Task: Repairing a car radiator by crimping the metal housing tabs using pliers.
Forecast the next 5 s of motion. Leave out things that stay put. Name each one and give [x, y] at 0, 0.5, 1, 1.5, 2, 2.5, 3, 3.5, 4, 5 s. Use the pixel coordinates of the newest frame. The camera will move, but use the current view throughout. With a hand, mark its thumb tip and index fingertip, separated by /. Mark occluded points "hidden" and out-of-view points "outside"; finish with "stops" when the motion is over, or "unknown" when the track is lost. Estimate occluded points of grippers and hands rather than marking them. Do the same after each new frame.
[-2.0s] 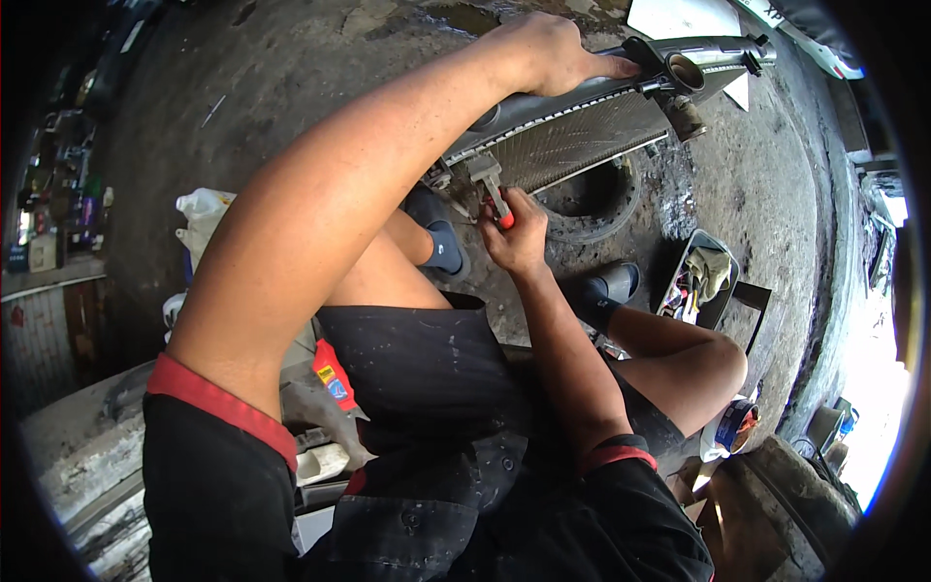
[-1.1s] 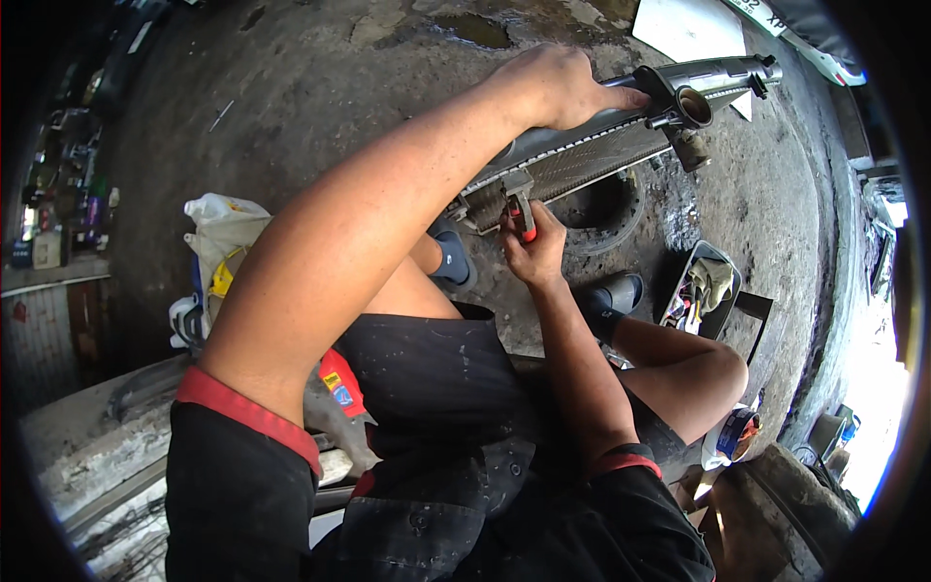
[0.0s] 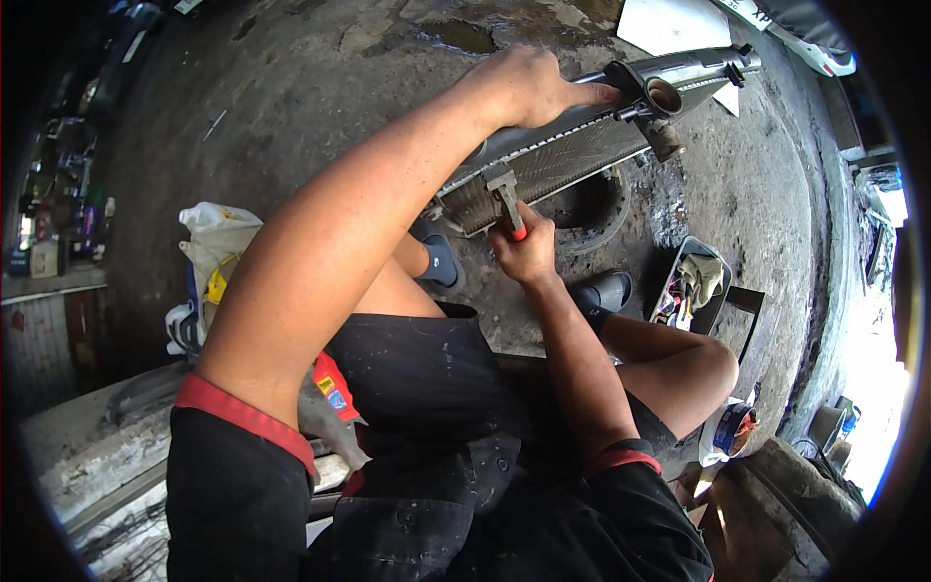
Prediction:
red-handled crimping pliers: [511, 208] [518, 189] [527, 197] [531, 182] [537, 187] [545, 180] [551, 175] [566, 177] [555, 169] [566, 163]
left hand: [618, 110]/[540, 94] [605, 100]/[528, 101] [610, 108]/[531, 99] [609, 105]/[528, 105] [607, 107]/[532, 103] [611, 106]/[530, 106] [604, 97]/[531, 98] [606, 103]/[529, 106] [595, 98]/[527, 100] [572, 77]/[534, 82]
right hand: [497, 228]/[509, 226] [506, 206]/[519, 204] [511, 221]/[528, 217] [519, 198]/[531, 196] [521, 211]/[538, 209] [526, 191]/[537, 186] [536, 205]/[553, 200] [546, 194]/[557, 195] [543, 198]/[553, 196] [549, 194]/[561, 190]

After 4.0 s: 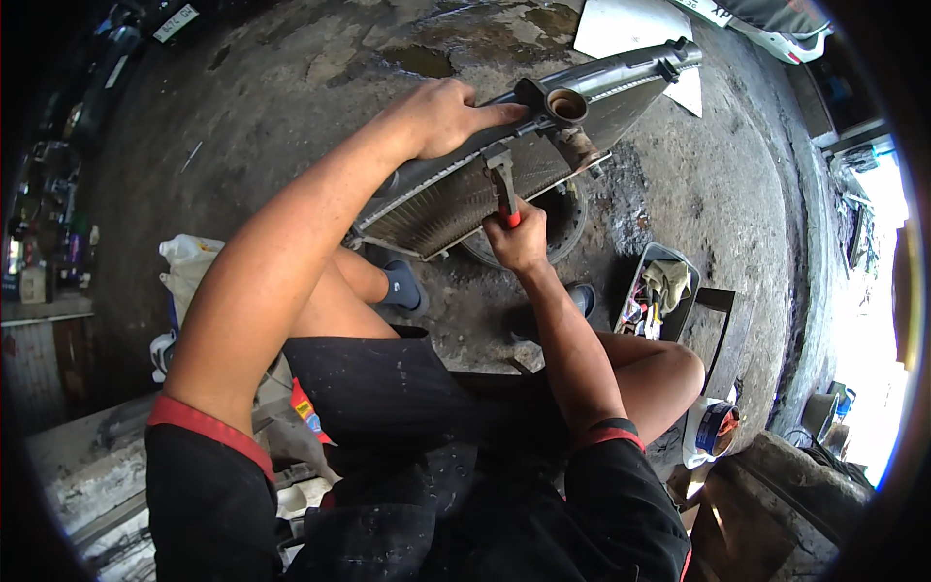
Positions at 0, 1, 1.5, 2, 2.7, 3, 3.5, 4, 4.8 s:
car radiator with black plastic tank: [509, 151] [514, 153] [512, 158] [504, 156] [563, 138] [557, 124] [524, 151] [576, 170] [535, 142]
red-handled crimping pliers: [505, 191] [516, 184] [526, 179] [525, 166] [517, 169] [518, 159] [624, 268] [674, 326] [699, 340]
left hand: [526, 119]/[466, 128] [506, 101]/[475, 109] [511, 103]/[474, 113] [495, 91]/[480, 93] [486, 101]/[444, 112] [476, 85]/[450, 92] [549, 71]/[515, 84] [650, 151]/[604, 108] [560, 65]/[551, 72]
right hand: [494, 219]/[504, 217] [500, 216]/[512, 210] [507, 197]/[517, 192] [506, 193]/[520, 188] [508, 183]/[522, 175] [510, 185]/[526, 175] [607, 303]/[608, 310] [656, 333]/[654, 329] [676, 334]/[672, 330]

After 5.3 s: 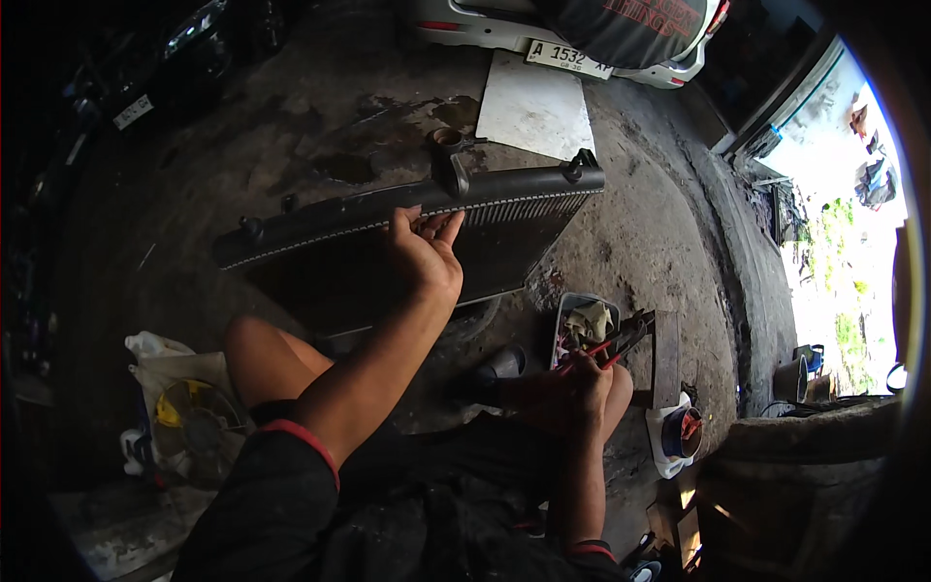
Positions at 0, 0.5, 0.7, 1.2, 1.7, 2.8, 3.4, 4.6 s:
car radiator with black plastic tank: [415, 250] [456, 258] [455, 256] [513, 235] [513, 235] [453, 252] stops
red-handled crimping pliers: [617, 342] [615, 337] [617, 336] [601, 337] [603, 338] [567, 340] [481, 280] [488, 277]
left hand: [408, 205]/[421, 202] [462, 250]/[470, 241] [464, 256]/[463, 244] [329, 549]/[430, 452] outside/[457, 498] [469, 194]/[453, 198] [469, 202]/[452, 209] [465, 201]/[446, 207]
right hand: [582, 353]/[584, 343] [577, 347]/[584, 331] [576, 348]/[581, 332] [567, 351]/[574, 335] [564, 353]/[573, 335] [542, 370]/[546, 365] [463, 287]/[468, 279] [473, 280]/[480, 278]

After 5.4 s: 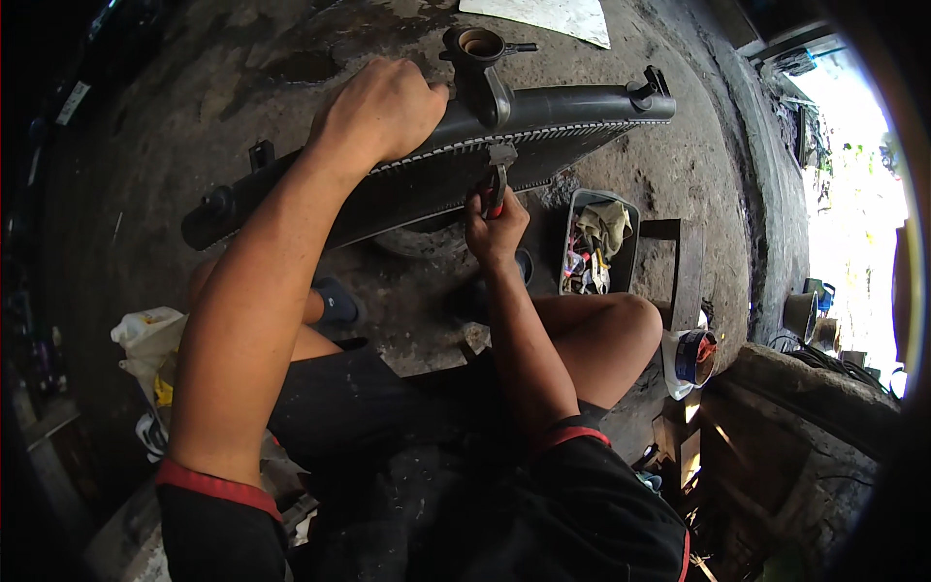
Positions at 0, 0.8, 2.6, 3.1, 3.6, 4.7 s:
car radiator with black plastic tank: [433, 163] hidden [456, 160] [455, 162] [461, 161] [471, 159]
red-handled crimping pliers: [496, 183] [500, 182] [513, 174] [517, 172] [527, 171] [523, 160]
right hand: [474, 198]/[482, 188] [480, 200]/[487, 196] [498, 184]/[502, 187] [498, 189]/[507, 192] [509, 185]/[517, 176] [508, 172]/[517, 165]

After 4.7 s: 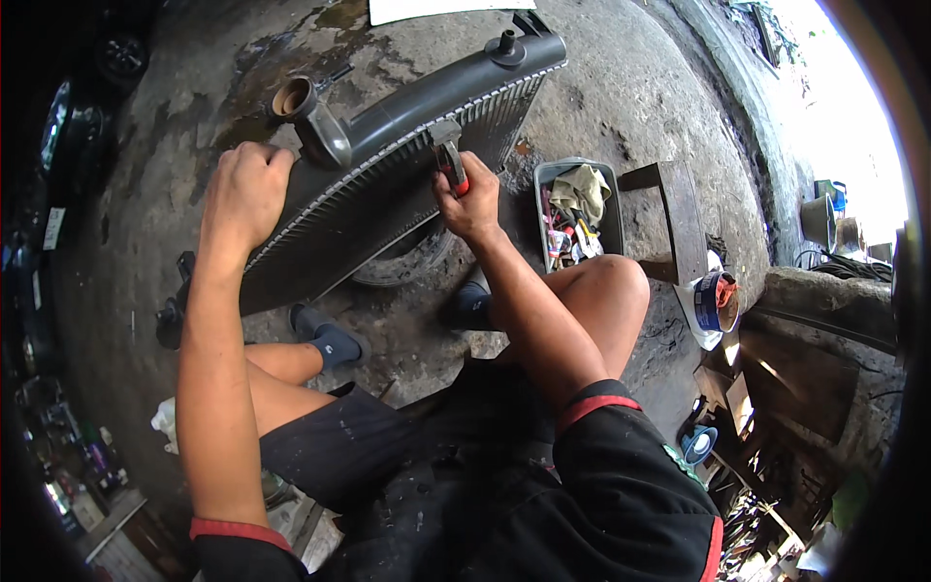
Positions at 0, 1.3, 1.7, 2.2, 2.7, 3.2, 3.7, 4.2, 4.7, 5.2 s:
car radiator with black plastic tank: [371, 192] [375, 192] [377, 190] [376, 188] [381, 186] [377, 187] [378, 181] [371, 174] [364, 176] [365, 165]
red-handled crimping pliers: [451, 162] [488, 165] [502, 156] [498, 154] [509, 146] [506, 147] [505, 136] [514, 127] [513, 127] [513, 118]
left hand: [284, 145]/[273, 160] [295, 158]/[286, 171] [291, 158]/[282, 171] [286, 155]/[276, 170] [287, 158]/[277, 174] [281, 160]/[274, 172] [274, 163]/[268, 169] [273, 156]/[265, 167] [262, 154]/[256, 164] [262, 147]/[255, 164]
right hand: [439, 179]/[446, 169] [468, 185]/[475, 185] [475, 171]/[483, 169] [478, 175]/[483, 173] [485, 157]/[492, 157] [495, 163]/[504, 162] [488, 151]/[499, 156] [490, 144]/[500, 143] [496, 141]/[507, 147] [500, 138]/[508, 134]

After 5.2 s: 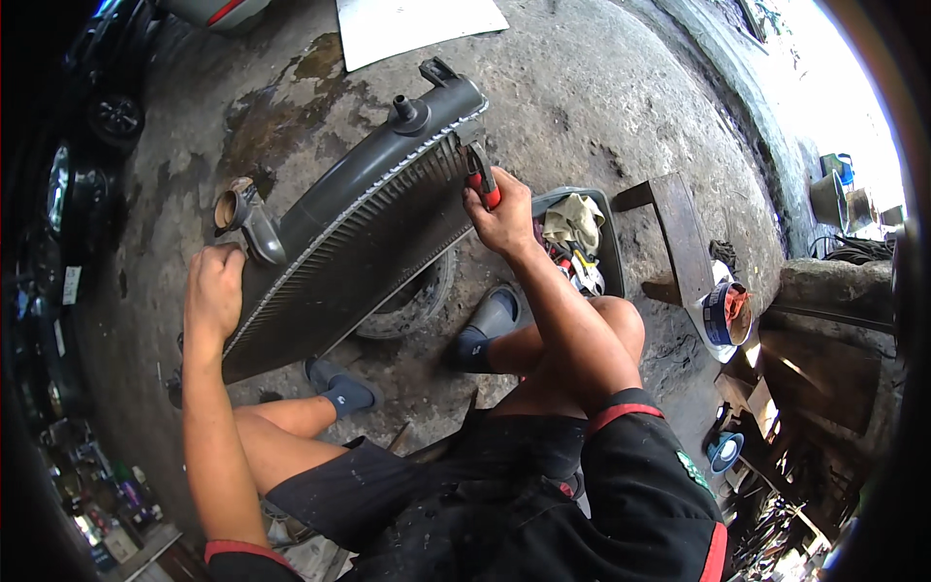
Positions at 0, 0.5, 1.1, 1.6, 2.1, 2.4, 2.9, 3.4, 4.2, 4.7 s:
car radiator with black plastic tank: [335, 247] [332, 253] [341, 253] [345, 255] [311, 316] [311, 309] [295, 246] [290, 257] [297, 265] [303, 261]
red-handled crimping pliers: [480, 169] [487, 171] [508, 164] [520, 164] [604, 208] [634, 302] [598, 321] [317, 372] [316, 367] [322, 364]
left hand: [235, 248]/[235, 260] [237, 253]/[236, 264] [246, 258]/[245, 270] [255, 251]/[257, 263] [349, 277]/[303, 278] [351, 238]/[301, 250] [302, 189]/[273, 191] [274, 194]/[232, 176] [290, 182]/[263, 176] [299, 181]/[267, 176]
right hand: [469, 193]/[477, 186] [472, 198]/[480, 197] [483, 182]/[491, 179] [495, 185]/[505, 188] [576, 247]/[586, 249] [605, 324]/[610, 319] [561, 362]/[569, 344] [325, 395]/[329, 385] [321, 383]/[327, 374] [324, 383]/[322, 373]

